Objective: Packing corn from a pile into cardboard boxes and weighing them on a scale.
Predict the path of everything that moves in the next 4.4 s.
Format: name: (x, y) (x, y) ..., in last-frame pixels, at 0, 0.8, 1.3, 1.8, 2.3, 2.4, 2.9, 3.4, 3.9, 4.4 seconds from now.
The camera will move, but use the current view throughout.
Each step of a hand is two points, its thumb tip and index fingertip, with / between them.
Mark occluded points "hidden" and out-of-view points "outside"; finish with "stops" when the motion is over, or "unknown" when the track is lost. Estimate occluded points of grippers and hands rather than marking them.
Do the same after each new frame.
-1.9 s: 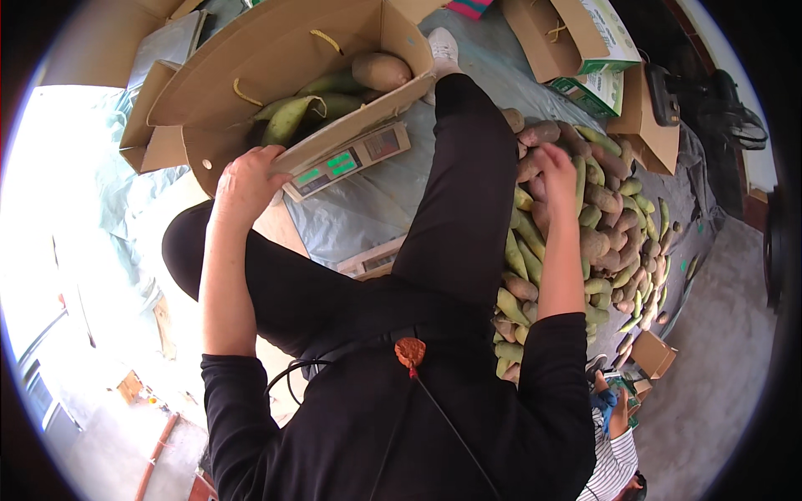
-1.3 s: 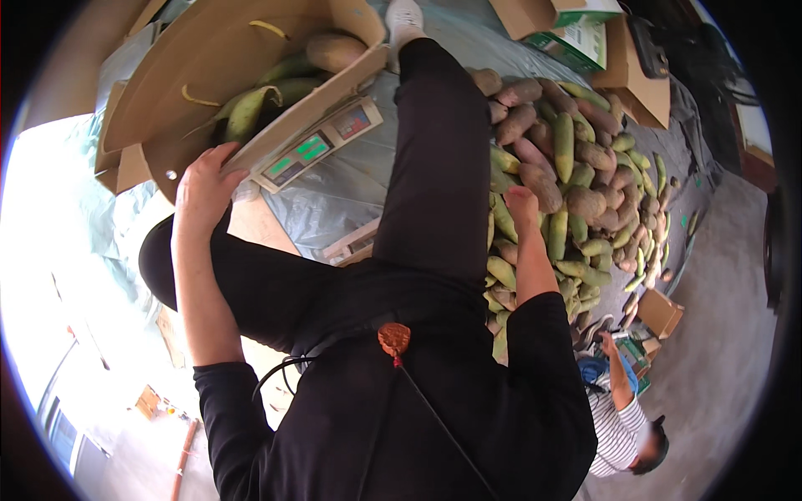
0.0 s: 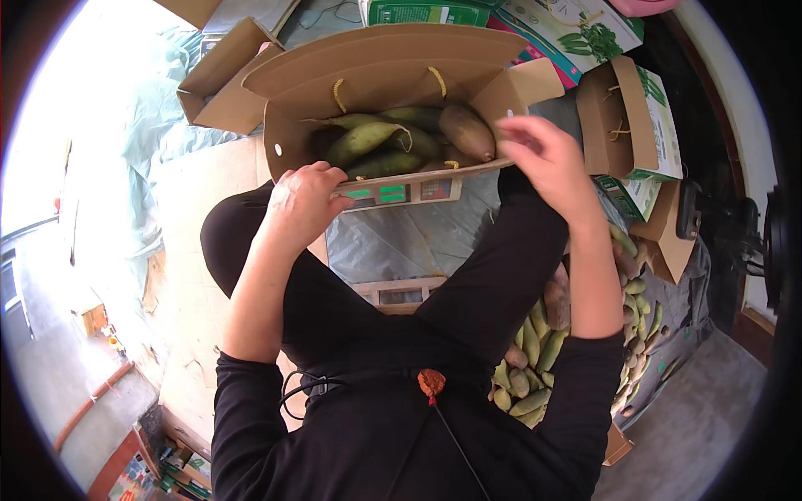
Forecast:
long green radish with thin root: hidden hidden hidden hidden hidden hidden (618, 169) (360, 87) (386, 107) (386, 107)
left hand: (348, 203)/(341, 182) (343, 202)/(341, 180) (346, 181)/(351, 161) (346, 170)/(344, 163) (351, 176)/(342, 169) (352, 178)/(343, 171) (364, 180)/(355, 174) (366, 181)/(356, 175) (360, 180)/(357, 169) (349, 163)/(351, 154)
right hand: (508, 147)/(504, 128) (464, 129)/(460, 113) (562, 269)/(565, 264) (520, 270)/(533, 252) (528, 261)/(532, 260) (535, 264)/(544, 257) (606, 203)/(633, 174) (396, 119)/(380, 75) (586, 213)/(593, 203) (515, 312)/(519, 312)

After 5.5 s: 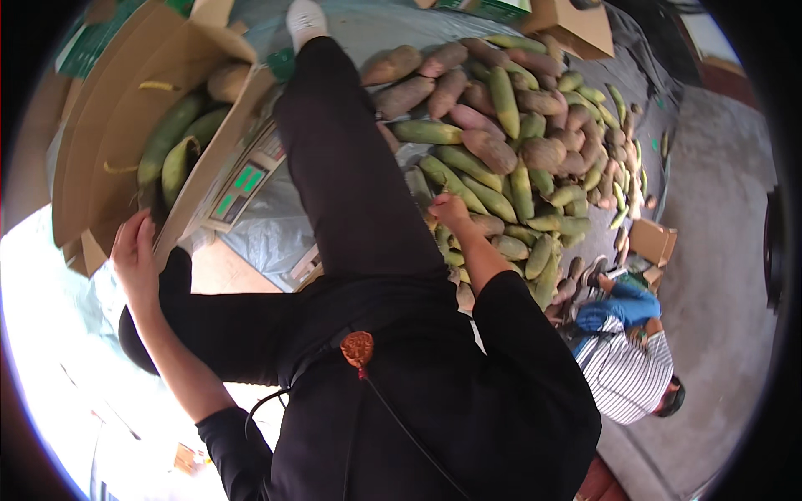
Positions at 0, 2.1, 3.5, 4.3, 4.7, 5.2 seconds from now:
tapered yellow-green radish: hidden hidden (192, 31) (202, 146) stops
left hand: (144, 219)/(145, 211) (145, 218)/(144, 210) (138, 222)/(137, 215) (140, 222)/(139, 214) (140, 220)/(141, 211) (113, 236)/(115, 227)
right hand: (431, 210)/(436, 207) (471, 181)/(472, 181) unknown

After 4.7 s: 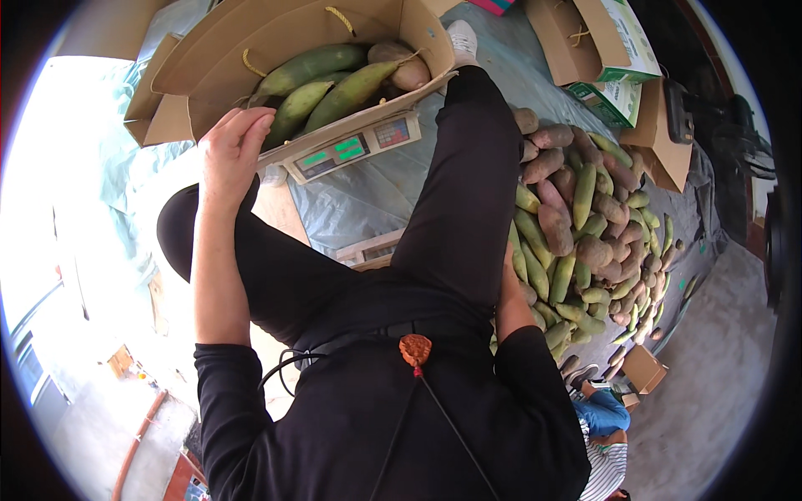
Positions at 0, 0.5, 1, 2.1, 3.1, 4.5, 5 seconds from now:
cardboard box with yellow handles: (313, 69) (313, 69) (315, 67) (162, 135) (269, 342) (279, 312) hidden
left hand: (265, 118)/(269, 111) (223, 115)/(227, 108) (200, 126)/(206, 123) (109, 223)/(120, 212) (241, 396)/(237, 398) (296, 298)/(292, 288) (274, 271)/(272, 269)
right hand: (498, 231)/(486, 232) (531, 142)/(527, 142) (461, 35)/(451, 34) (234, 17)/(223, 8) (221, 295)/(213, 285) (443, 82)/(429, 72) (547, 67)/(540, 58)

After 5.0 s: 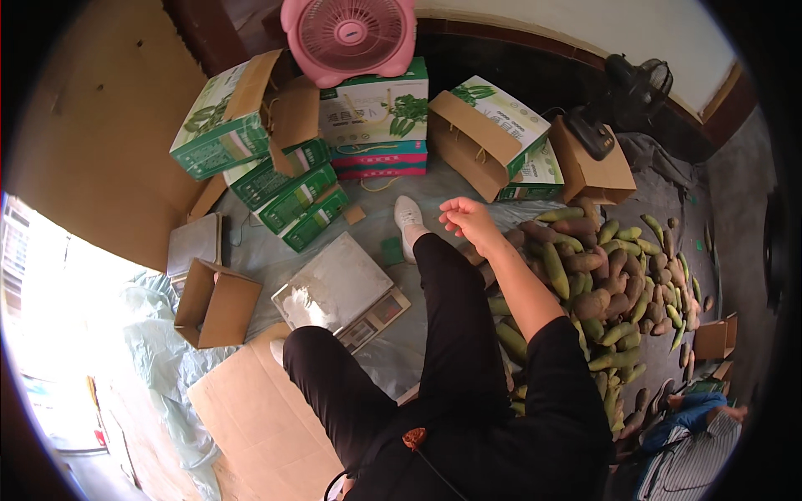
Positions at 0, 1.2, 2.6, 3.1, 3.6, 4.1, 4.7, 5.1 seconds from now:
cardboard box with yellow handles: (486, 135) (488, 129) (384, 190) (310, 278) (327, 295) stops
thick brown radish: hidden hidden hidden hidden hidden (498, 375) (501, 349) (508, 239)
left hand: (330, 442)/(329, 441) (278, 317)/(278, 308) (271, 336)/(255, 314) (303, 335)/(300, 323) (319, 347)/(316, 322) (316, 339)/(315, 327) (323, 341)/(320, 330) (327, 341)/(326, 332)
right hand: (449, 214)/(442, 210) (509, 170)/(527, 168) (486, 88)/(501, 106) (365, 195)/(378, 200) (508, 258)/(507, 258) (497, 365)/(505, 360) (493, 360)/(508, 339) (499, 253)/(519, 216)

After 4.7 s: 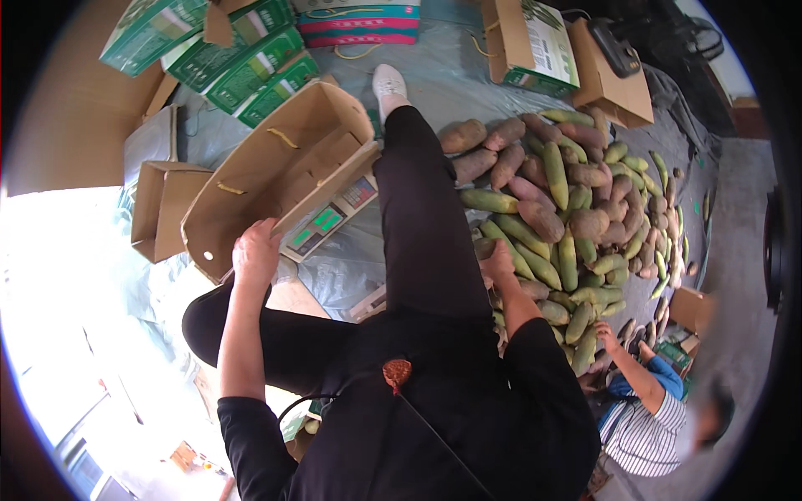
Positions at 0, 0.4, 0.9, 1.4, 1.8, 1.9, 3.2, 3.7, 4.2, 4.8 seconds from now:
thick brown radish: (486, 250) (520, 126) (252, 169) (270, 182) (283, 192) stops
plump light green radish: hidden hidden hidden hidden hidden hidden (523, 263) (405, 85) (315, 183) (315, 183)
left hand: (280, 235)/(277, 222) (285, 235)/(284, 224) (287, 235)/(286, 227) (280, 233)/(279, 219) (272, 231)/(270, 221) (272, 230)/(271, 220) (282, 233)/(285, 223) (282, 232)/(281, 225) (274, 231)/(272, 219) (265, 228)/(267, 218)
right hand: (477, 261)/(495, 240) (507, 140)/(538, 101) (268, 192)/(249, 149) (247, 218)/(240, 192) (446, 133)/(444, 119) (505, 187)/(507, 181) (537, 262)/(549, 244) (432, 101)/(455, 52) (324, 146)/(338, 132) (524, 290)/(530, 276)

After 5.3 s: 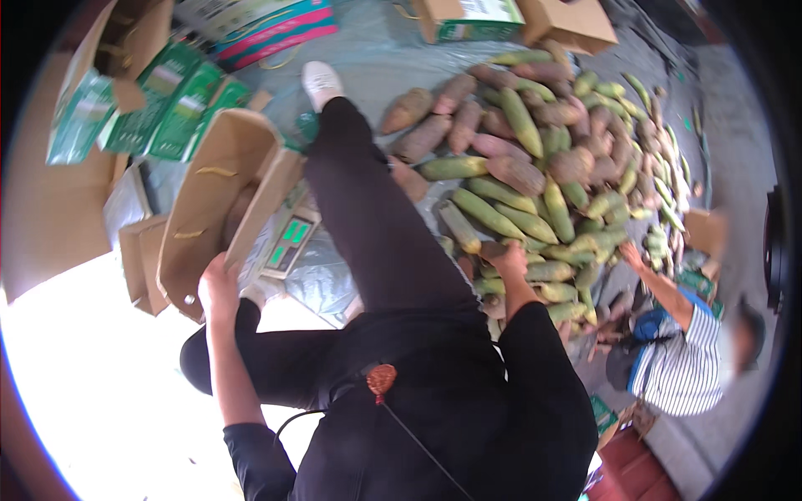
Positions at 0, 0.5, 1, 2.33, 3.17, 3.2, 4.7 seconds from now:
reddish-brown radish: (495, 250) (484, 169) (218, 157) hidden (238, 218) (238, 218) hidden
pale gray-green radish: (459, 227) (459, 227) (459, 227) (459, 227) (472, 206) (468, 203) hidden
left hand: (235, 266)/(232, 257) (244, 261)/(240, 251) (237, 263)/(233, 253) (321, 395)/(337, 379) (335, 404)/(343, 379) (335, 402)/(343, 377) (318, 383)/(333, 373)
right hand: (491, 260)/(510, 245) (512, 189)/(534, 164) (235, 169)/(217, 113) (470, 258)/(476, 250) (494, 202)/(495, 202) (491, 196)/(491, 196) (372, 139)/(373, 128)

